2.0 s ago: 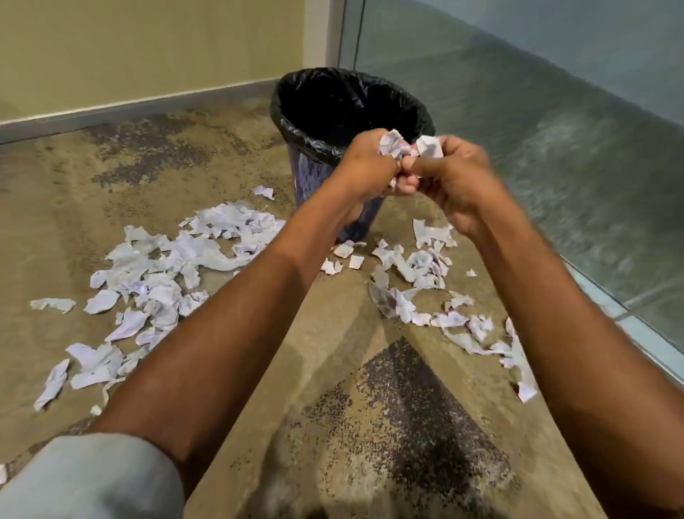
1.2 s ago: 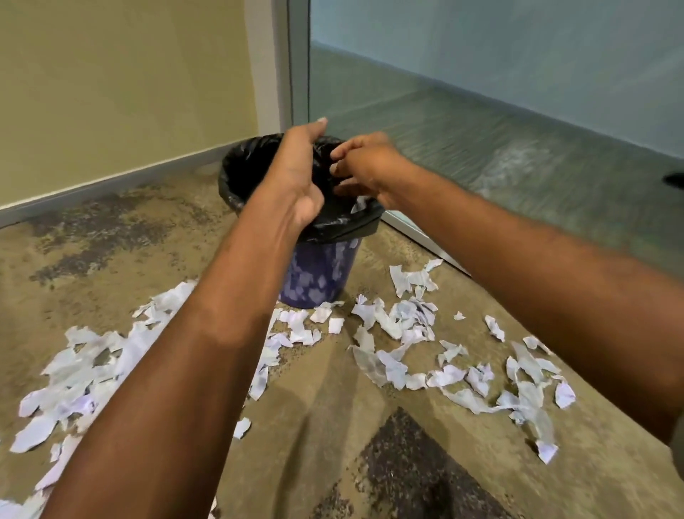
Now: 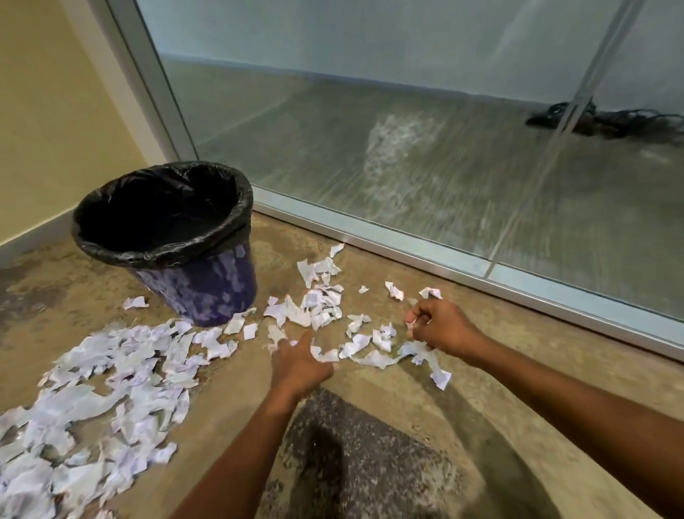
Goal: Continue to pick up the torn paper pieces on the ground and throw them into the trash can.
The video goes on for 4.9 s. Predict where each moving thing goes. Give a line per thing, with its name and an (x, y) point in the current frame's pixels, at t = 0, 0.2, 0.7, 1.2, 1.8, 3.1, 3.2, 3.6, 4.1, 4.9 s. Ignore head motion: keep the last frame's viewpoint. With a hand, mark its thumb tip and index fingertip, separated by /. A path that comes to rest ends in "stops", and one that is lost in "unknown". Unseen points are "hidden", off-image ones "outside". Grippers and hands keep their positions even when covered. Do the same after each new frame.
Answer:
handful of torn white paper: (376, 358) (376, 358) (377, 361) (366, 364) (349, 370) (184, 176) (162, 173) (173, 207) hidden hidden
left hand: (342, 365)/(314, 332) (333, 371)/(313, 341) (309, 363)/(308, 352) (318, 366)/(304, 333) (330, 371)/(330, 359) (196, 192)/(197, 184) (173, 183)/(173, 179) (164, 211)/(165, 200) (170, 205)/(176, 199) (328, 330)/(332, 305)
right hand: (419, 336)/(413, 327) (417, 378)/(414, 331) (429, 372)/(424, 357) (395, 371)/(393, 349) (367, 401)/(359, 357) (199, 208)/(191, 181) (178, 204)/(163, 180) (155, 204)/(144, 207) (199, 215)/(198, 211) (376, 361)/(366, 334)

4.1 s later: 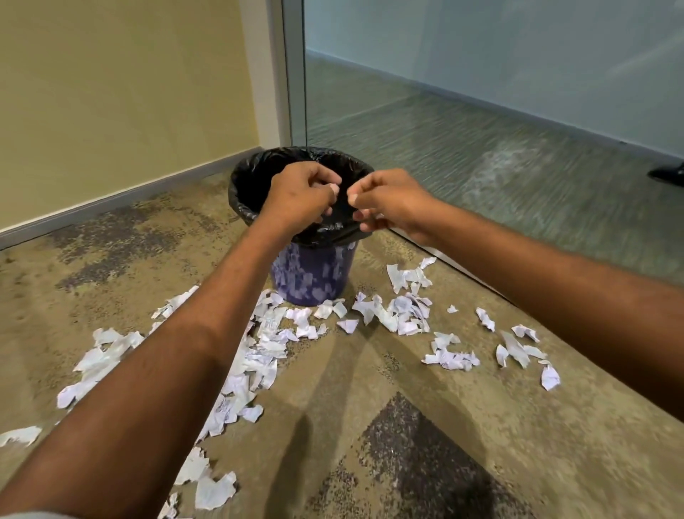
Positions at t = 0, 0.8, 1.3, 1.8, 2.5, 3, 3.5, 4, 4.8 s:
handful of torn white paper: (451, 355) (451, 355) (455, 348) (429, 351) (421, 313) (396, 164) (347, 188) hidden hidden
left hand: (332, 188)/(337, 184) (425, 342)/(431, 318) (446, 363)/(450, 338) (428, 352)/(429, 352) (417, 320)/(415, 318) (384, 180)/(383, 181) (311, 173)/(321, 167) (348, 165)/(353, 167) (491, 345)/(490, 336)
right hand: (354, 203)/(353, 199) (464, 386)/(453, 356) (464, 356)/(464, 349) (463, 320)/(451, 316) (434, 317)/(439, 312) (397, 190)/(398, 177) (350, 183)/(349, 178) (382, 189)/(377, 183) (532, 364)/(536, 363)

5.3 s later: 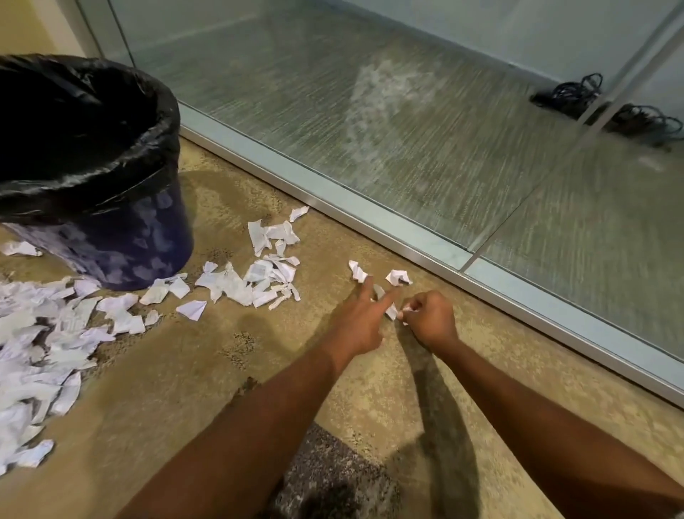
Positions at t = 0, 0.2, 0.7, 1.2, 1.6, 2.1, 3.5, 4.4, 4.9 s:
handful of torn white paper: (390, 303) (396, 303) (381, 283) (385, 279) (330, 284) (255, 149) hidden hidden hidden
handful of torn white paper: (253, 281) (253, 281) (253, 281) (253, 281) (253, 281) (253, 281) (253, 281) (256, 277) (254, 264)
left hand: (377, 333)/(399, 285) (379, 320)/(386, 301) (363, 297)/(367, 267) (358, 288)/(354, 272) (330, 284)/(335, 284) (249, 148)/(259, 152) outside/(15, 35) (246, 311)/(242, 256) (217, 287)/(228, 279)
right hand: (404, 317)/(404, 319) (404, 311)/(407, 313) (386, 285)/(391, 278) (396, 283)/(391, 282) (340, 295)/(341, 291) (267, 171)/(270, 162) (133, 79)/(125, 77) (269, 309)/(258, 302) (277, 256)/(274, 253)

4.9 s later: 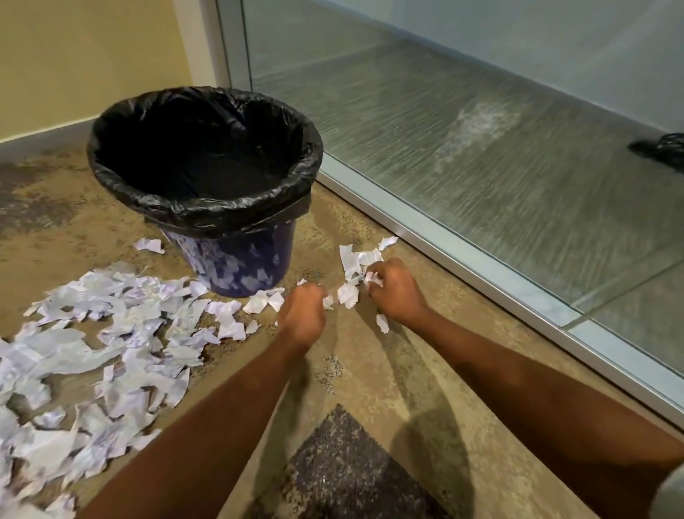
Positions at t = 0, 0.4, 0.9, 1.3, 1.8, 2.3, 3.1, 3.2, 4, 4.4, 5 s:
handful of torn white paper: (348, 289) (334, 292) (326, 299) (320, 290) (351, 195) (232, 128) hidden hidden hidden hidden hidden
left hand: (312, 307)/(321, 299) (298, 298)/(310, 277) (305, 305)/(314, 295) (314, 286)/(312, 274) (345, 194)/(346, 180) (190, 83)/(213, 102) (180, 42)/(204, 64) (247, 71)/(254, 77) (343, 304)/(338, 279) (344, 276)/(334, 250) (369, 253)/(344, 242)
right hand: (373, 285)/(369, 281) (335, 310)/(346, 283) (340, 313)/(330, 311) (329, 304)/(321, 291) (354, 210)/(344, 198) (239, 86)/(210, 112) (297, 103)/(288, 104) (317, 139)/(315, 141) (386, 329)/(386, 330) (378, 324)/(375, 318) (378, 323)/(375, 317)

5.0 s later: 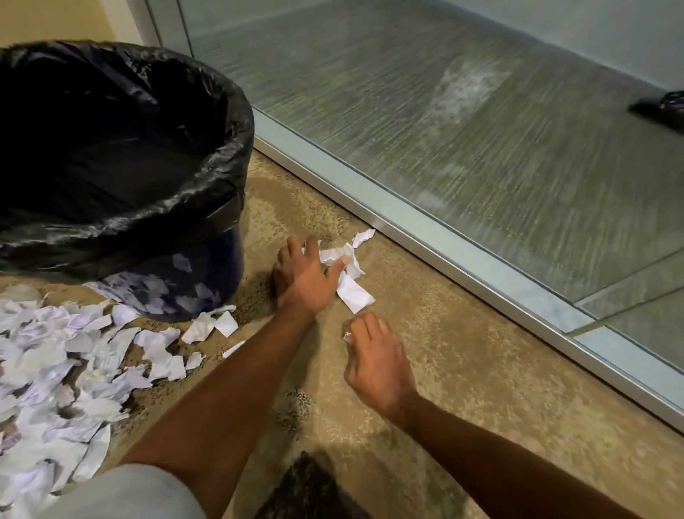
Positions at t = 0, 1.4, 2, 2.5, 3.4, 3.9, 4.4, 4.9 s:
handful of torn white paper: (341, 265) (360, 296) (368, 296) (363, 264) (356, 244) outside outside outside
small white paper scrap: (347, 337) (347, 335) (348, 336) (347, 334) (346, 338) (327, 327) (314, 319) outside
left hand: (340, 255)/(309, 240) (361, 280)/(357, 274) (381, 304)/(370, 283) (363, 255)/(358, 246) (356, 232)/(348, 246) outside/(21, 43) outside outside
right hand: (352, 341)/(349, 333) (355, 341)/(352, 333) (352, 343)/(352, 328) (355, 343)/(351, 334) (347, 340)/(347, 332) (334, 322)/(331, 325) (327, 315)/(325, 320) (143, 27)/outside

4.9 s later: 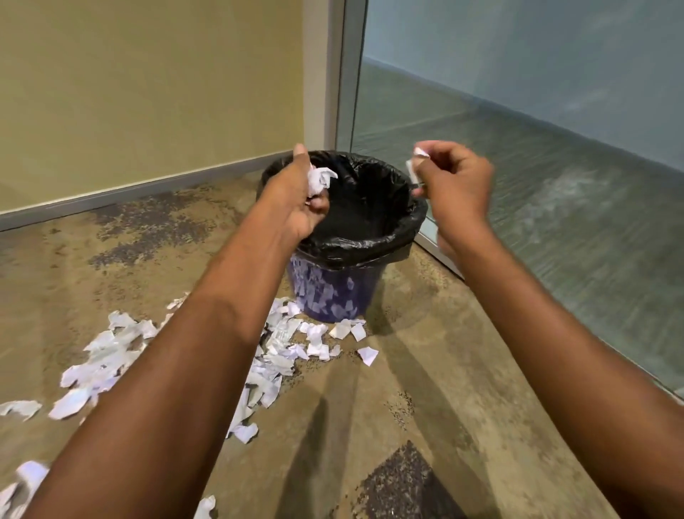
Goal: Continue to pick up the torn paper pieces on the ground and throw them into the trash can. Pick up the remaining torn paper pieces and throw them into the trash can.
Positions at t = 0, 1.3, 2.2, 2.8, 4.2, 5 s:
left hand: (299, 146)/(320, 171) (265, 106)/(284, 141) outside outside outside outside
right hand: (415, 163)/(416, 152) (308, 171)/(303, 167) outside outside outside outside

